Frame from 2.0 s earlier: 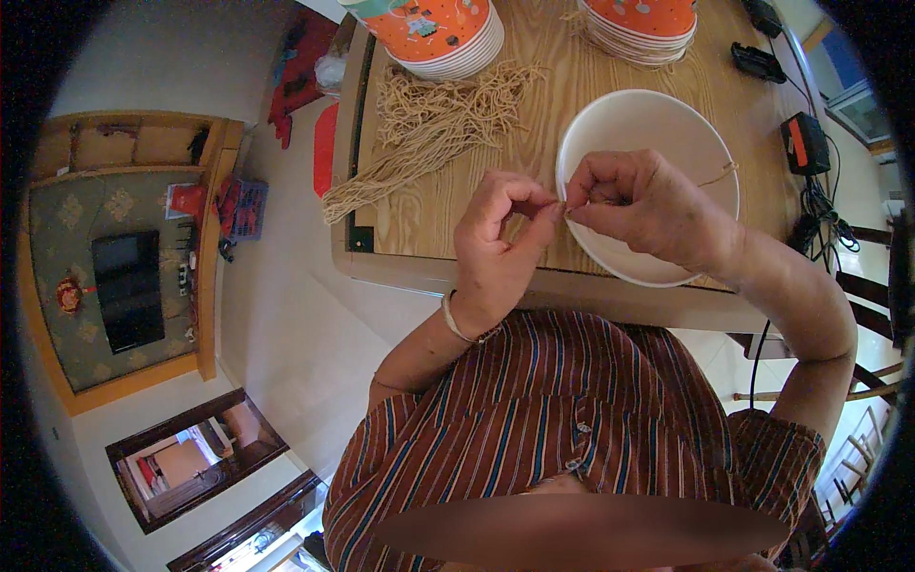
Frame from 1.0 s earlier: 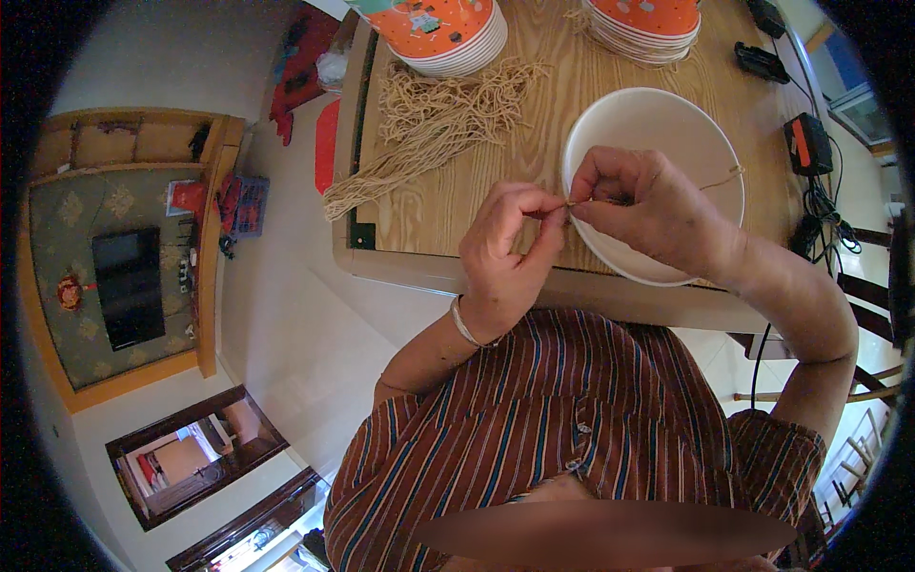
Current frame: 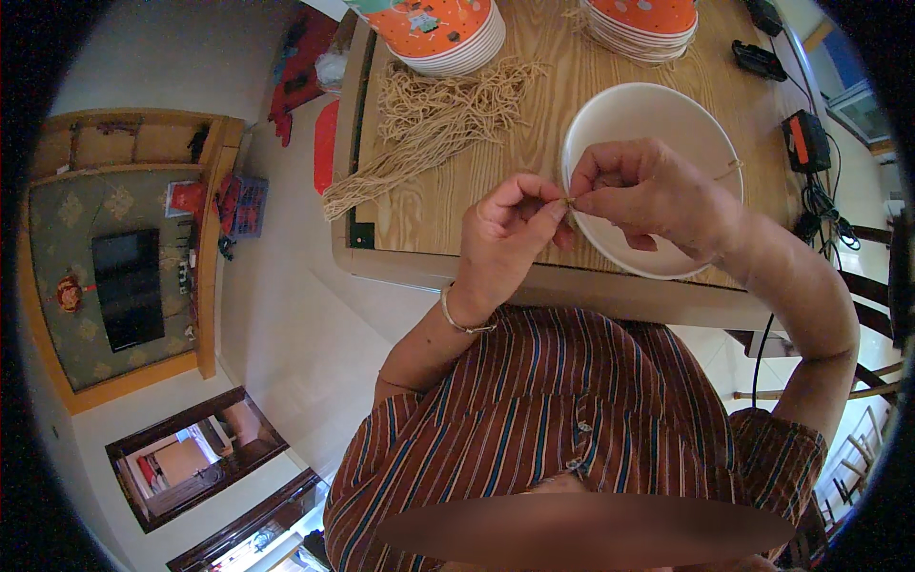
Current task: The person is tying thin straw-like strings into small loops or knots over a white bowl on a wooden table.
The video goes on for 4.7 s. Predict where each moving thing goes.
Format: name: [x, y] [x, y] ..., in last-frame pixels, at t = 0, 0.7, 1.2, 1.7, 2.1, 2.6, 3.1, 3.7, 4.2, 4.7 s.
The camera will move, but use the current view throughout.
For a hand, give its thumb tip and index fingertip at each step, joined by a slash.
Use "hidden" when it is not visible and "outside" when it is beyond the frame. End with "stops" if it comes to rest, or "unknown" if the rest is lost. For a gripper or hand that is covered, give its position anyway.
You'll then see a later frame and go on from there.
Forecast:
thin tan string: [719, 176] [721, 173] [702, 170] [694, 166] [694, 168] [705, 169] [705, 179] [717, 183] [728, 184] [728, 180]
left hand: [558, 205]/[559, 195] [561, 213]/[555, 204] [560, 208]/[561, 201] [557, 203]/[560, 196] [558, 206]/[558, 197] [556, 206]/[560, 199] [551, 203]/[558, 197] [559, 212]/[558, 202] [569, 224]/[562, 201] [563, 220]/[563, 208]
right hand: [579, 206]/[583, 209] [579, 205]/[580, 206] [586, 201]/[588, 190] [593, 216]/[589, 196] [586, 218]/[588, 202] [586, 216]/[585, 210] [586, 214]/[588, 204] [582, 217]/[583, 219] [584, 215]/[589, 220] [582, 216]/[590, 225]

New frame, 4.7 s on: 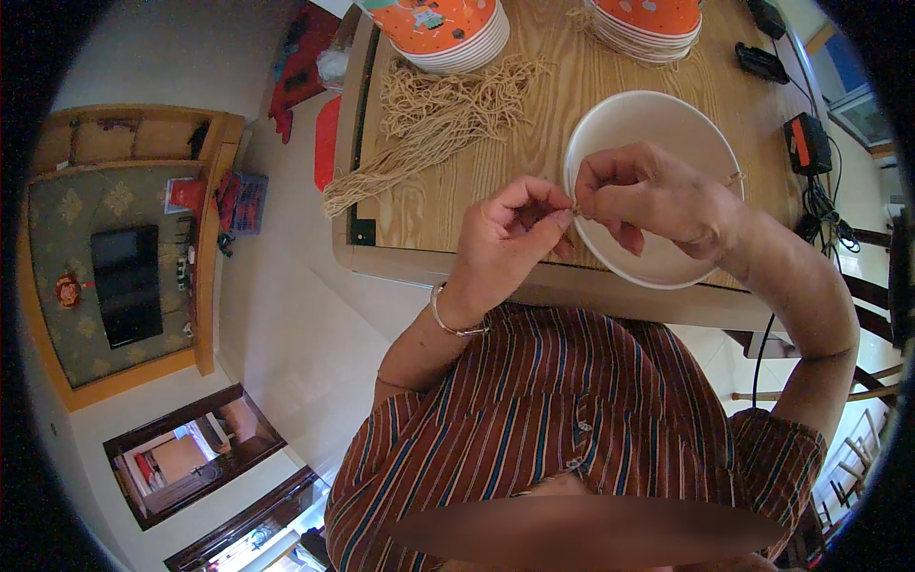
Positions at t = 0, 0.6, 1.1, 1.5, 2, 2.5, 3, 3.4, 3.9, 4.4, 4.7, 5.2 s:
thin tan string: [731, 182] [713, 184] [716, 184] [728, 182] [723, 175] [711, 177] [707, 175] [723, 182] [727, 181] [728, 178] [727, 170] [713, 167]
left hand: [565, 218]/[565, 207] [558, 208]/[563, 199] [562, 213]/[564, 203] [570, 219]/[568, 204] [561, 214]/[564, 206] [550, 203]/[558, 200] [556, 207]/[564, 201] [559, 208]/[565, 202] [578, 220]/[573, 203] [567, 214]/[559, 204] stops
right hand: [585, 215]/[593, 224] [583, 236]/[589, 220] [585, 214]/[589, 213] [589, 212]/[597, 225] [597, 214]/[594, 214] [597, 217]/[588, 192] [588, 208]/[585, 195] [587, 201]/[582, 197] [590, 196]/[593, 196] [596, 197]/[599, 196] [595, 199]/[599, 195] [584, 199]/[586, 195]

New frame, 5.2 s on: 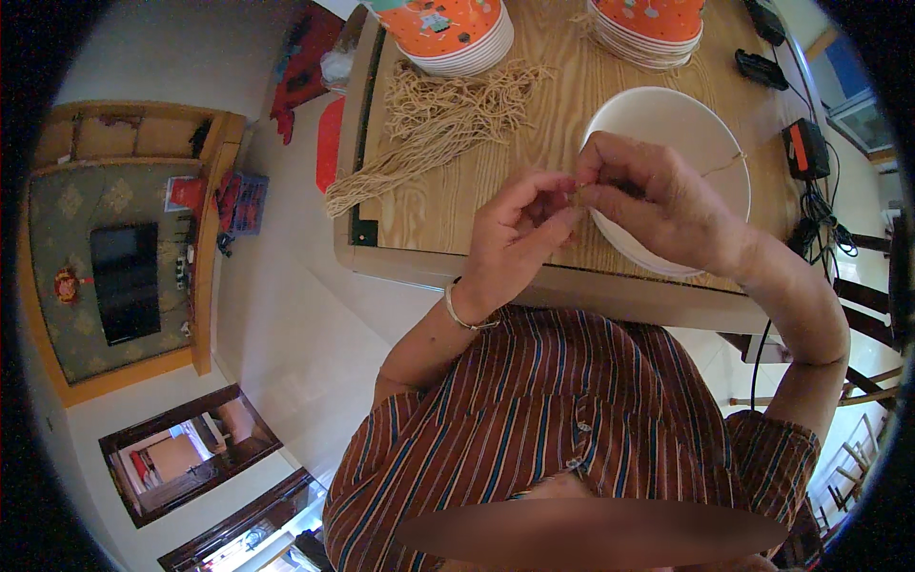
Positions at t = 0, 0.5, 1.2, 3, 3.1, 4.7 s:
orange paper bucket with white interior: [665, 180] [665, 180] [660, 187] [658, 199] [662, 199] outside
thin tan string: [712, 170] [728, 162] [736, 175] [668, 104] [670, 104] hidden
left hand: [573, 217]/[571, 193] [582, 217]/[579, 207] [562, 203]/[562, 198] [564, 190]/[559, 185] [569, 190]/[564, 184] outside
right hand: [585, 200]/[587, 197] [590, 195]/[569, 152] [594, 193]/[571, 164] [689, 100]/[691, 96] [688, 99]/[690, 97] [805, 28]/[810, 30]

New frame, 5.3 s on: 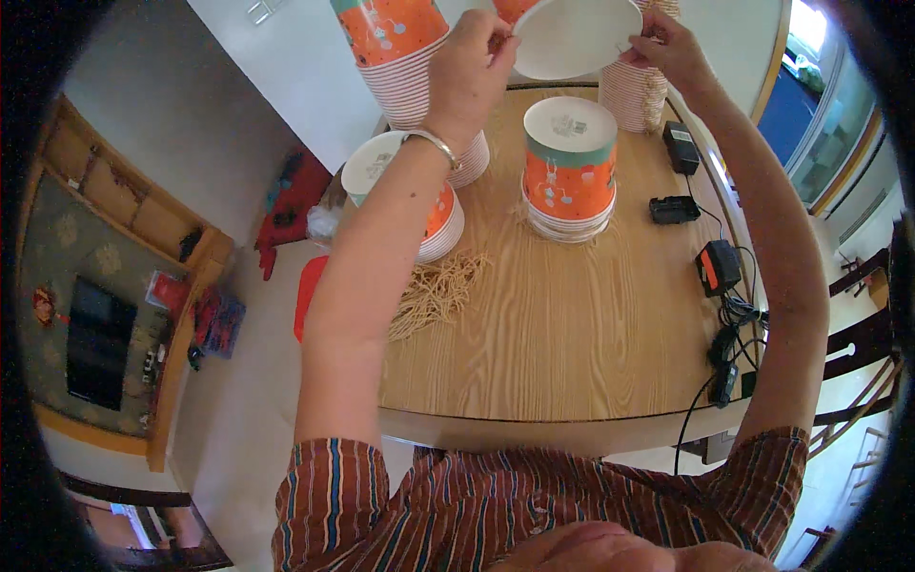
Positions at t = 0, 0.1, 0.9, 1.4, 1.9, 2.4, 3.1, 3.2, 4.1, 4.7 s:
orange paper bucket with white interior: [572, 31] [566, 28] [564, 94] [550, 137] [534, 149] [533, 147] [536, 155] [534, 156] [534, 164] [539, 166]
left hand: [519, 40]/[502, 33] [523, 51]/[511, 43] [540, 139]/[544, 133] [542, 169]/[557, 158] [540, 191]/[545, 183] [534, 195]/[540, 187] [527, 202]/[533, 193] [526, 203]/[533, 194] [523, 208]/[534, 196] [515, 193]/[523, 180]
right hand: [626, 36]/[621, 19] [627, 48]/[619, 38] [631, 105]/[614, 95] [634, 124]/[621, 110] [634, 131]/[621, 121] [635, 143]/[626, 130] [634, 157]/[627, 145] stops

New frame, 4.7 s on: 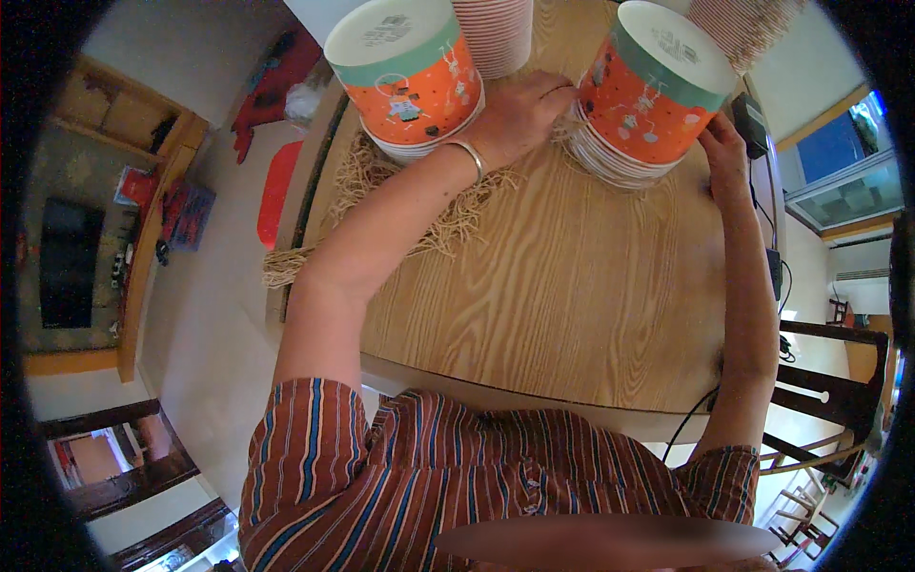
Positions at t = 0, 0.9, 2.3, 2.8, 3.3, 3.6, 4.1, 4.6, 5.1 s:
orange paper bucket with white interior: [405, 70] [405, 70] [401, 53] outside [366, 188] [462, 263] [504, 289] [584, 285] [574, 305]
left hand: [557, 106]/[571, 94] [547, 117]/[563, 103] [432, 36]/outside unknown
right hand: [694, 120]/[690, 106] [681, 136]/[673, 120] [495, 193]/[480, 169] [500, 181]/[491, 152] [581, 143]/[613, 21] [540, 198]/[511, 131] [539, 199]/[537, 171] [569, 210]/[560, 197] [546, 288]/[523, 260]

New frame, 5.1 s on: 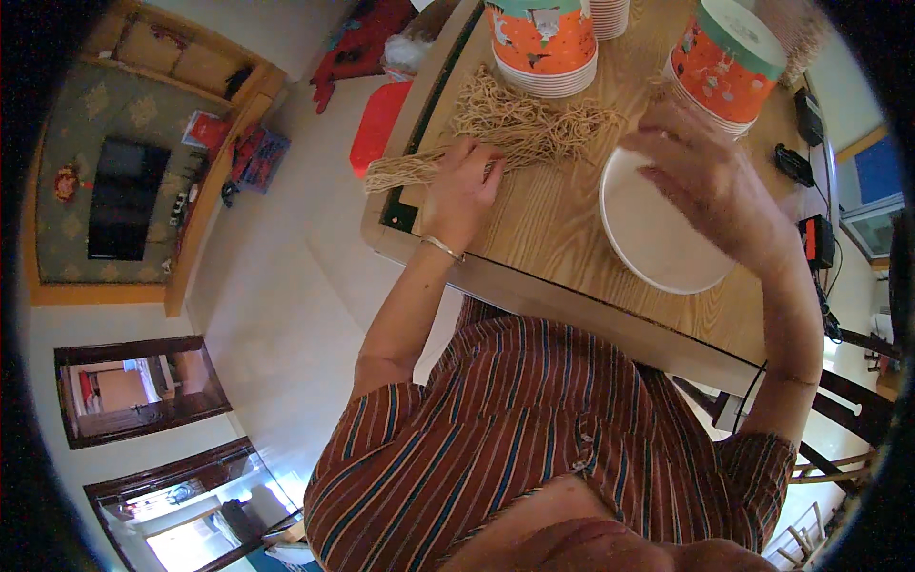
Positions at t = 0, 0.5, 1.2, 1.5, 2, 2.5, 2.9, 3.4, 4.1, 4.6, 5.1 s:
thin tan string: hidden hidden [544, 120] [633, 142] [668, 243] [675, 277] [677, 282] [709, 272] [739, 183] [724, 172] [726, 173]
left hand: [497, 165]/[491, 155] [494, 169]/[491, 161] [530, 119]/[524, 114] [628, 192]/[627, 179] [644, 277]/[648, 269] [605, 171]/[599, 184] [635, 169]/[618, 204] [615, 170]/[614, 176] [619, 185]/[618, 179] [615, 200]/[614, 192] [610, 196]/[621, 187]
right hand: [658, 172]/[643, 144] [637, 243]/[620, 214] [607, 188]/[608, 195] [653, 110]/[601, 124] [677, 120]/[645, 141] [657, 177]/[638, 200] [649, 204]/[630, 218] [674, 206]/[675, 204] [641, 210]/[645, 150] [650, 212]/[655, 192] [649, 220]/[648, 198]

